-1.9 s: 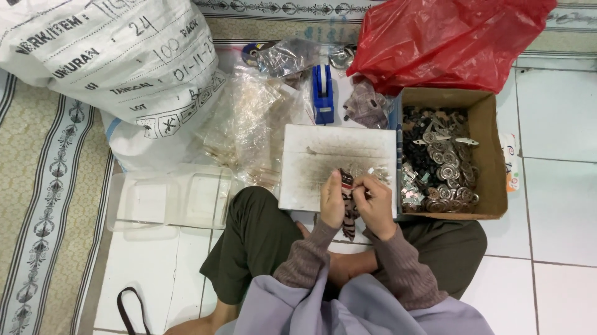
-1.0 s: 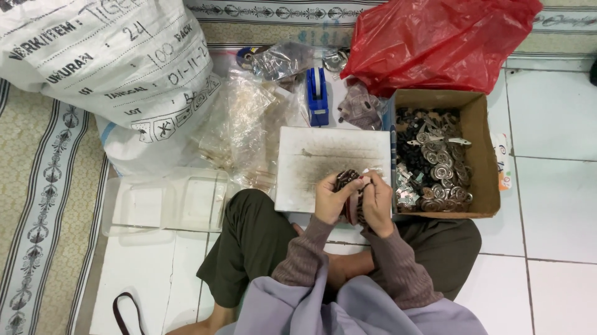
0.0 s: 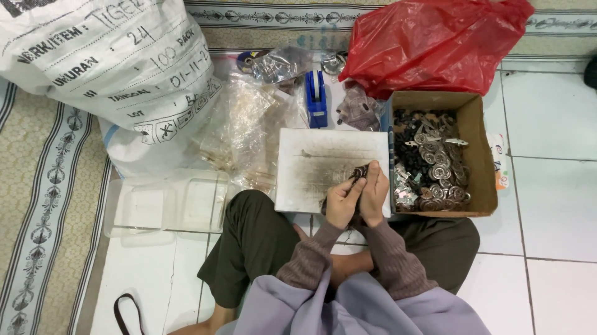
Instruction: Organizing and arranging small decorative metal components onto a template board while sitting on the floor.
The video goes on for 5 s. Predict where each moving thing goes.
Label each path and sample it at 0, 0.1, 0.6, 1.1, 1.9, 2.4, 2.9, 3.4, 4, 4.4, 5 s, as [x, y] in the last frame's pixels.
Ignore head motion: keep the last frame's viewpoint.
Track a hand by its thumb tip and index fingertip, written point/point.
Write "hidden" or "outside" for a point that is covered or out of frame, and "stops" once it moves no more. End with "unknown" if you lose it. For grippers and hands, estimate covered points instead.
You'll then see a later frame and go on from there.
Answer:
brown patterned cloth: [356, 181] [357, 180] [368, 189] [345, 166] [346, 173] [347, 182] [356, 178] [386, 171] [361, 186] [360, 195] [346, 181]
left hand: [362, 182]/[368, 183] [365, 183]/[368, 180] [365, 191]/[361, 183] [352, 186]/[344, 177] [339, 178]/[333, 175] [356, 181]/[353, 177] [367, 181]/[355, 182] [294, 169]/[342, 153] [320, 184]/[364, 169] [312, 181]/[366, 175] [324, 200]/[363, 163]
right hand: [376, 164]/[361, 180] [380, 162]/[363, 178] [390, 148]/[379, 162] [347, 181]/[348, 174] [371, 179]/[368, 168] [368, 168]/[357, 172] [382, 161]/[372, 167] [423, 157]/[406, 161] [371, 159]/[357, 170] [382, 152]/[366, 171] [375, 163]/[364, 176]

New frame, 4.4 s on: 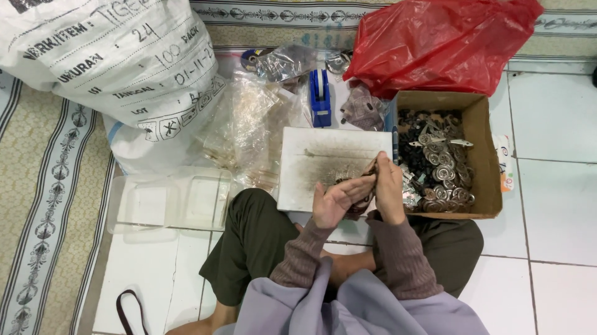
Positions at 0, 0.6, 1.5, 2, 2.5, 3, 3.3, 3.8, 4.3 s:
brown patterned cloth: [360, 195] [346, 181] [373, 169] [342, 191] [368, 185] [347, 185] [353, 187] [364, 188] [378, 187]
left hand: [312, 181]/[367, 175] [323, 201]/[363, 163] [315, 213]/[345, 162] [345, 186]/[362, 163] [329, 204]/[355, 166] [341, 204]/[374, 199] [361, 220]/[367, 190] [365, 195]/[364, 198] [365, 197]/[362, 201]
right hand: [383, 153]/[367, 171] [376, 164]/[364, 177] [408, 143]/[394, 158] [370, 168]/[358, 179] [391, 155]/[383, 173] [360, 169]/[358, 188] [367, 165]/[365, 191] [380, 161]/[370, 180] [412, 158]/[395, 165]

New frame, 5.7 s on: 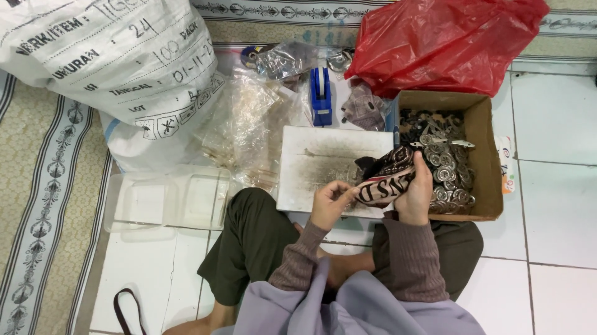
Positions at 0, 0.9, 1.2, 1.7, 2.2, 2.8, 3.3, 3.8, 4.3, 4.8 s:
brown patterned cloth: [385, 178] [397, 175] [396, 176] [354, 176] [361, 190] [371, 183] [376, 195] [366, 199] [363, 197] [302, 178]
left hand: [357, 191]/[354, 193] [293, 177]/[351, 167] [291, 177]/[354, 172] [317, 198]/[365, 160] [342, 228]/[367, 167] [318, 222]/[364, 176] [303, 184]/[364, 159] [350, 177]/[354, 168] [333, 171]/[344, 181] [291, 167]/[301, 154]
right hand: [421, 155]/[407, 155] [439, 155]/[421, 152] [438, 157]/[416, 152] [363, 175]/[360, 165] [378, 158]/[367, 176] [394, 151]/[384, 154] [402, 175]/[389, 184] [381, 186]/[374, 181] [386, 177]/[379, 173] [400, 172]/[389, 178]

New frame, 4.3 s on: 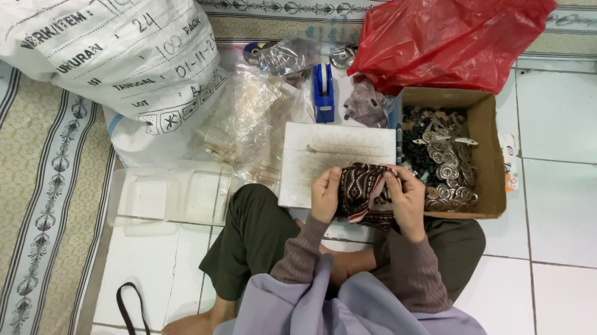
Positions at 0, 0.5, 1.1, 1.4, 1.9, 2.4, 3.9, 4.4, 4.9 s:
brown patterned cloth: [366, 195] [305, 175] [358, 180] [379, 181] [344, 193] [337, 193] [360, 98] stops
left hand: [336, 169]/[347, 178] [294, 164]/[304, 151] [326, 176]/[335, 183] [323, 176]/[338, 179] [338, 183]/[332, 184] [308, 171]/[317, 175] [371, 129]/[368, 113] [431, 181]/[434, 162] [420, 193]/[429, 171]
right hand: [389, 174]/[382, 171] [404, 169]/[392, 175] [388, 169]/[378, 170] [406, 175]/[396, 179] [369, 186]/[364, 181] [378, 185]/[366, 182] [393, 122]/[391, 113] [439, 165]/[444, 159] [427, 185]/[446, 172]

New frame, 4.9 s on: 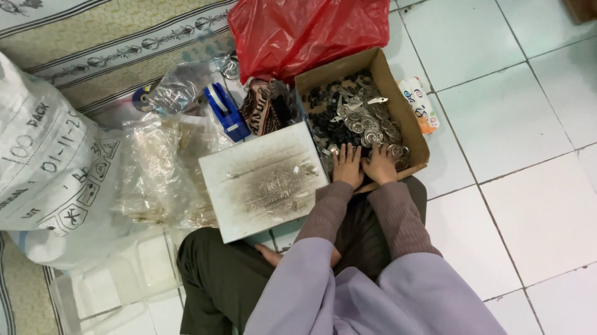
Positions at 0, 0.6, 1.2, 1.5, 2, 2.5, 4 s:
round metal ornament: hidden hidden hidden hidden [364, 152] [359, 148] [297, 146]
left hand: [360, 171]/[359, 147] [360, 166]/[354, 145] [358, 163]/[354, 143] [349, 153]/[350, 140] [361, 152]/[359, 147] [358, 148]/[352, 153] [286, 167]/[277, 153]
right hand: [363, 161]/[375, 142] [368, 147]/[379, 129] [364, 148]/[362, 141] [360, 161]/[353, 155] [366, 149]/[371, 145] [362, 152]/[364, 143] [299, 149]/[296, 147]

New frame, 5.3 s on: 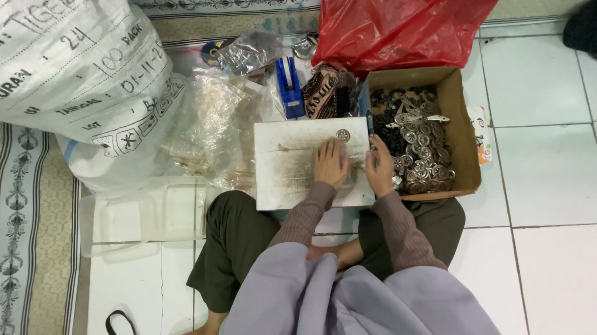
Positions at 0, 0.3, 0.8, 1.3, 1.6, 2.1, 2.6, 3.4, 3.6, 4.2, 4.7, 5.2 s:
round metal ornament: hidden hidden hidden hidden [413, 159] [373, 158] [326, 148] [324, 139] stops
left hand: [347, 156]/[339, 142] [416, 168]/[412, 154] [393, 170]/[397, 161] [400, 166]/[406, 159] [408, 160]/[414, 155] [371, 163]/[369, 154] [326, 157]/[322, 142] [334, 167]/[331, 144] [334, 162]/[334, 142] [335, 162]/[335, 143] [409, 166]/[412, 149] [393, 179]/[402, 159]
right hand: [370, 151]/[370, 136] [428, 156]/[429, 152] [405, 164]/[406, 154] [404, 166]/[407, 161] [416, 161]/[418, 156] [377, 159]/[379, 153] [332, 147]/[331, 145] [339, 152]/[341, 141] [338, 152]/[341, 140] [345, 153]/[344, 138] [410, 164]/[413, 160] [405, 168]/[409, 158]

